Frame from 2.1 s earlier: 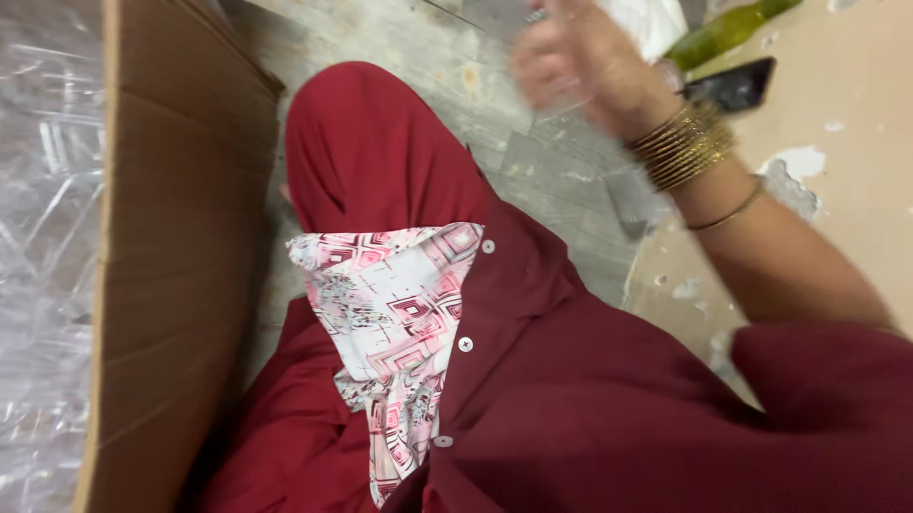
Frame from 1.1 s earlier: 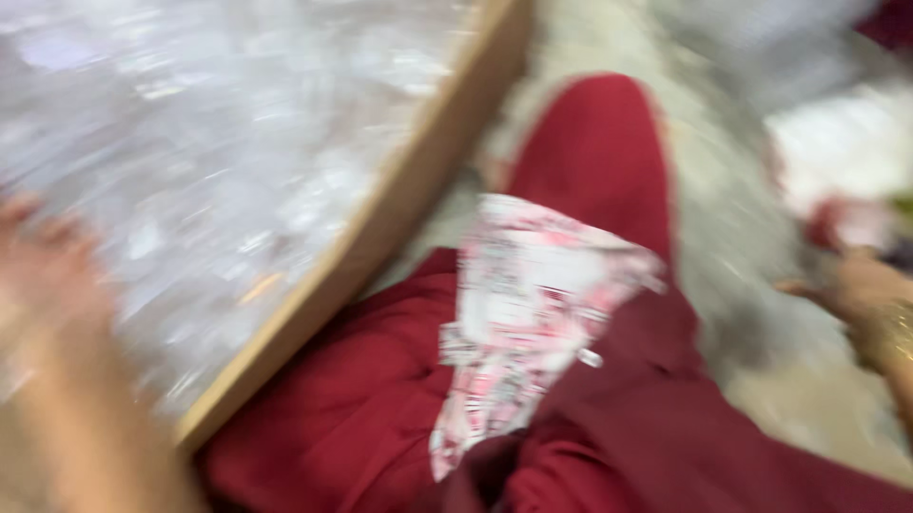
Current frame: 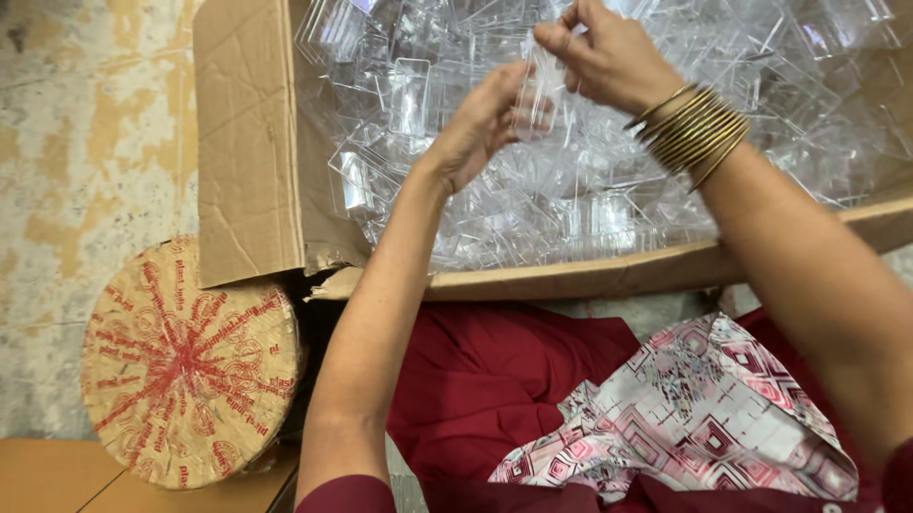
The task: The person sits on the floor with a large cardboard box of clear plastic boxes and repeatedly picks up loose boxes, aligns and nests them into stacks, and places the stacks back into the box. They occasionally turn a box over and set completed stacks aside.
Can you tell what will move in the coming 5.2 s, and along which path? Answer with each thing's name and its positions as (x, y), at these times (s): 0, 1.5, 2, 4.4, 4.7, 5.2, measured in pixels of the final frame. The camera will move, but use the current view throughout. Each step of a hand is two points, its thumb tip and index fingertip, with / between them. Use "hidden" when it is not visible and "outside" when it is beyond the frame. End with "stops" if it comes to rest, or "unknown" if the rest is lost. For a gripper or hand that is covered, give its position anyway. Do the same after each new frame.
stack of clear plastic boxes: (534, 100) (470, 95) (434, 87) hidden (403, 84) (400, 79)
clear plastic box: hidden (531, 45) (580, 10) hidden hidden hidden
left hand: (515, 72)/(536, 67) (432, 40)/(499, 48) (387, 56)/(438, 58) unknown
right hand: (540, 35)/(564, 54) (533, 84)/(560, 24) (569, 42)/outside outside (809, 190)/(831, 164) (517, 76)/(518, 72)

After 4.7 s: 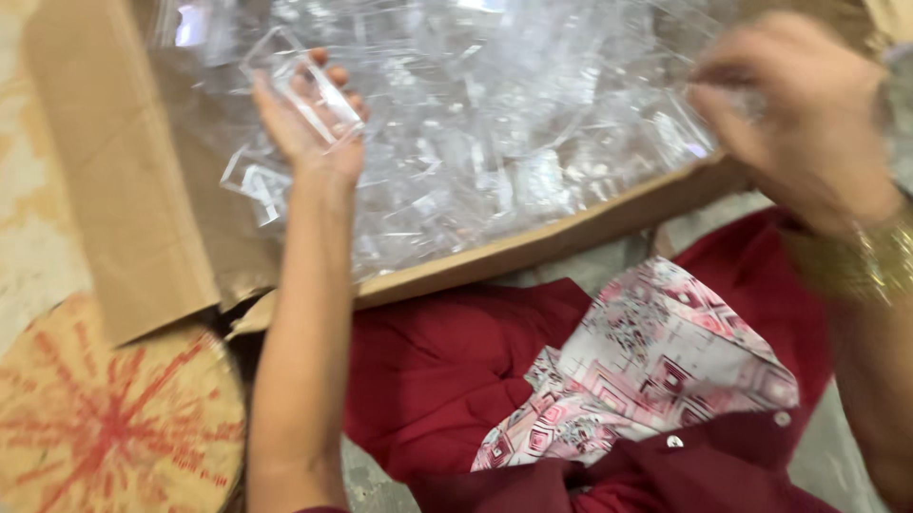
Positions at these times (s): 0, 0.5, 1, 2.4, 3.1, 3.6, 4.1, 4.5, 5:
stack of clear plastic boxes: (302, 91) (297, 87) (316, 97) (321, 91) (299, 105) (330, 72) (285, 78) (284, 90) (301, 89)
clear plastic box: hidden hidden hidden hidden (347, 24) (348, 59) hidden hidden hidden
clear plastic box: hidden hidden hidden (411, 141) (411, 141) (411, 141) (413, 139) (377, 20) outside
left hand: (252, 85)/(310, 71) (245, 85)/(300, 59) (240, 56)/(348, 48) (244, 50)/(357, 70) (210, 71)/(328, 65) (269, 51)/(291, 46) (225, 70)/(237, 43) (204, 94)/(285, 43) (202, 110)/(280, 65)
right hand: (700, 137)/(714, 109) (419, 64)/(420, 59) (404, 26)/(407, 10) unknown

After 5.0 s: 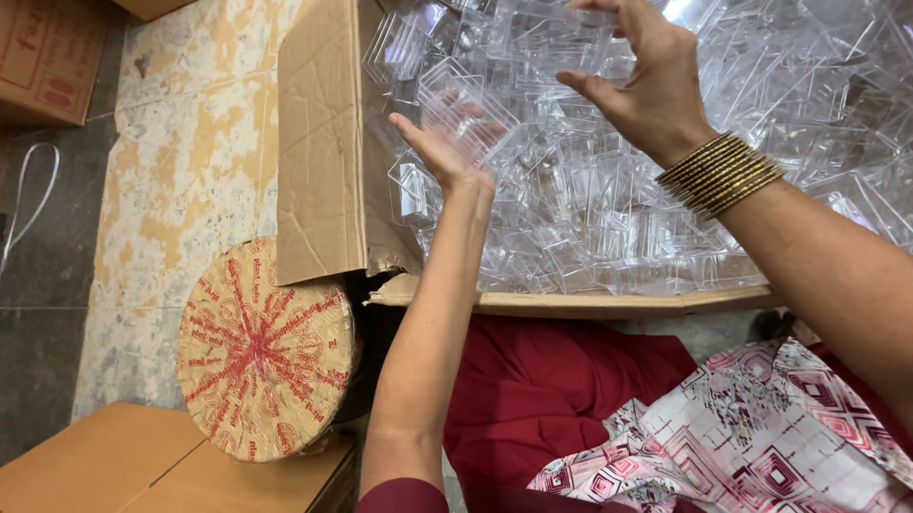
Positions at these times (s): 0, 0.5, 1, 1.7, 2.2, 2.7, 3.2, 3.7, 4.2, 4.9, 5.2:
stack of clear plastic boxes: (466, 113) (482, 103) (492, 110) (499, 106) (468, 106) (467, 107) (486, 110) (493, 109) (488, 105) (499, 109) (507, 107)
clear plastic box: (549, 40) (526, 68) (509, 90) hidden hidden hidden hidden hidden hidden hidden hidden
clear plastic box: hidden hidden hidden hidden hidden hidden (568, 94) (570, 60) (588, 41) (531, 88) (524, 85)
left hand: (390, 119)/(455, 91) (431, 91)/(455, 76) (445, 89)/(441, 83) (450, 80)/(491, 66) (416, 86)/(481, 67) (421, 86)/(488, 77) (456, 79)/(517, 94) (449, 75)/(517, 74) (441, 87)/(474, 71) (452, 87)/(462, 74) (456, 90)/(466, 73)
right hand: (557, 80)/(581, 15) (533, 102)/(553, 66) (529, 112)/(538, 76) (514, 144)/(523, 65) (520, 277)/(509, 237) (540, 269)/(505, 239) (599, 28)/(582, 50) (572, 49)/(562, 40) (565, 65)/(592, 4) (536, 107)/(554, 73) (537, 97)/(553, 68)

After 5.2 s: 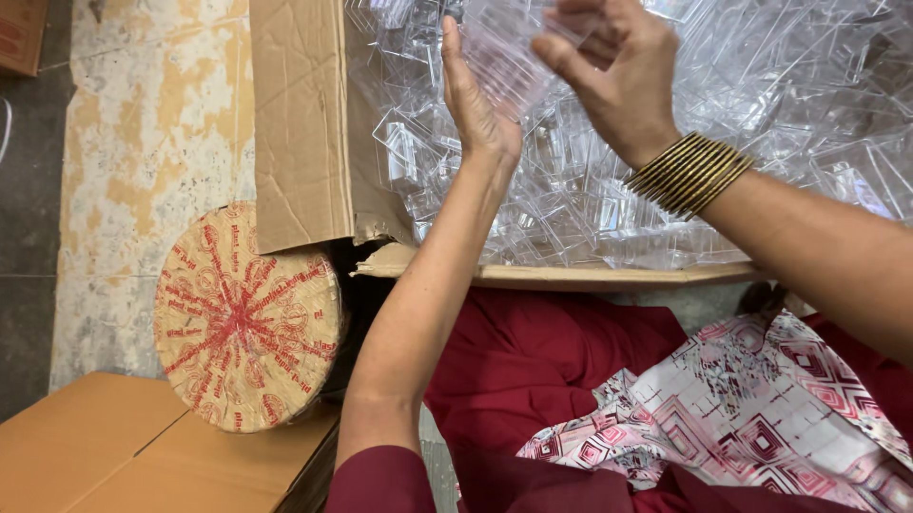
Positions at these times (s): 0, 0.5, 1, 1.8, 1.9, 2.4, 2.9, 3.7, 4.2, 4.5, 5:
stack of clear plastic boxes: (504, 60) (510, 77) (436, 76) (486, 89) (482, 88) (472, 79) (484, 71) (446, 69) (435, 67) (433, 68) (441, 66)
clear plastic box: hidden hidden (572, 124) (598, 27) (583, 29) outside outside outside outside outside outside
left hand: (447, 39)/(458, 21) (450, 38)/(458, 31) (416, 50)/(464, 38) (471, 22)/(545, 54) (466, 21)/(537, 52) (457, 44)/(506, 53) (430, 59)/(472, 43) (410, 34)/(436, 53) (404, 46)/(432, 44) (396, 51)/(432, 40) (400, 57)/(438, 39)
right hand: (538, 48)/(556, 15) (541, 65)/(535, 13) (563, 136)/(557, 75) outside (586, 25)/outside (577, 23)/outside outside outside outside outside outside

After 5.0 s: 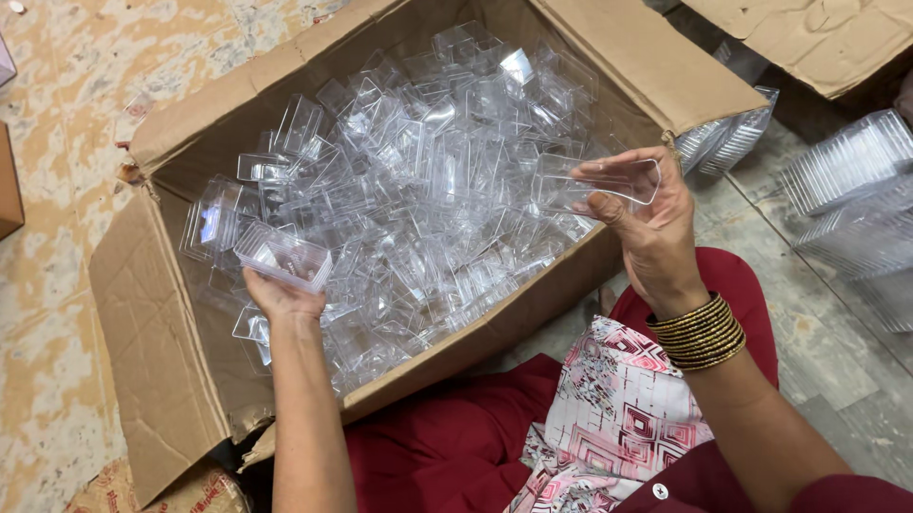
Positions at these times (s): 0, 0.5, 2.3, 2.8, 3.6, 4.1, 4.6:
stack of clear plastic boxes: (284, 256) (285, 256) hidden (332, 252) (305, 220) (244, 259) (272, 255)
clear plastic box: (596, 185) (586, 193) outside hidden hidden hidden hidden
right hand: (591, 196)/(613, 163) (576, 212)/(595, 175) outside outside (476, 232)/(474, 221) (375, 245)/(358, 225) (330, 185)/(338, 187)

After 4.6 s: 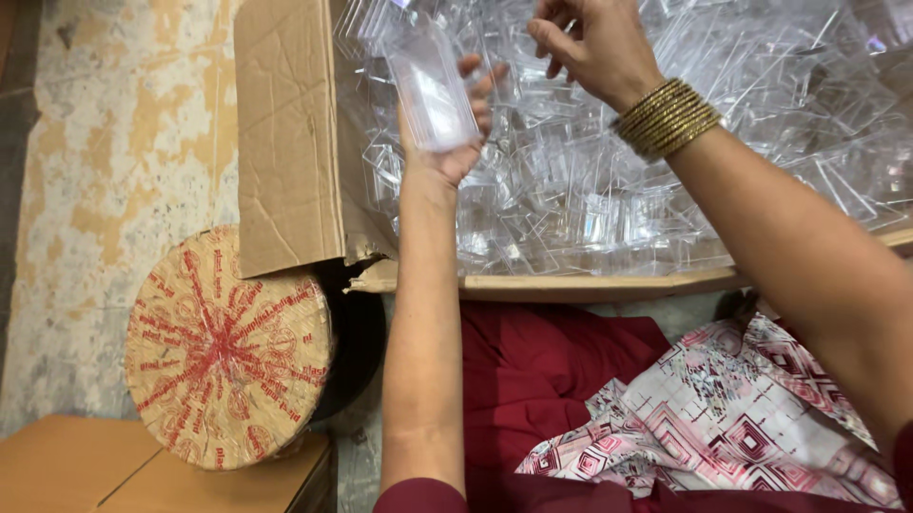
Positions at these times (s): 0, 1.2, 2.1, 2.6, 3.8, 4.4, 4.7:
stack of clear plastic boxes: (431, 88) (465, 88) (453, 82) (374, 88) (326, 119) (340, 109) (340, 113)
clear plastic box: (525, 54) outside (470, 64) hidden hidden hidden hidden
left hand: (407, 69)/(467, 66) (396, 71)/(436, 69) (385, 66)/(394, 72) (343, 126)/(367, 90) (307, 154)/(323, 112) stops
right hand: (534, 27)/(539, 33) (564, 12)/outside (510, 98)/(489, 68) (470, 157)/(479, 123) (545, 127)/(554, 110) (463, 128)/(443, 132) (458, 141)/(435, 135)

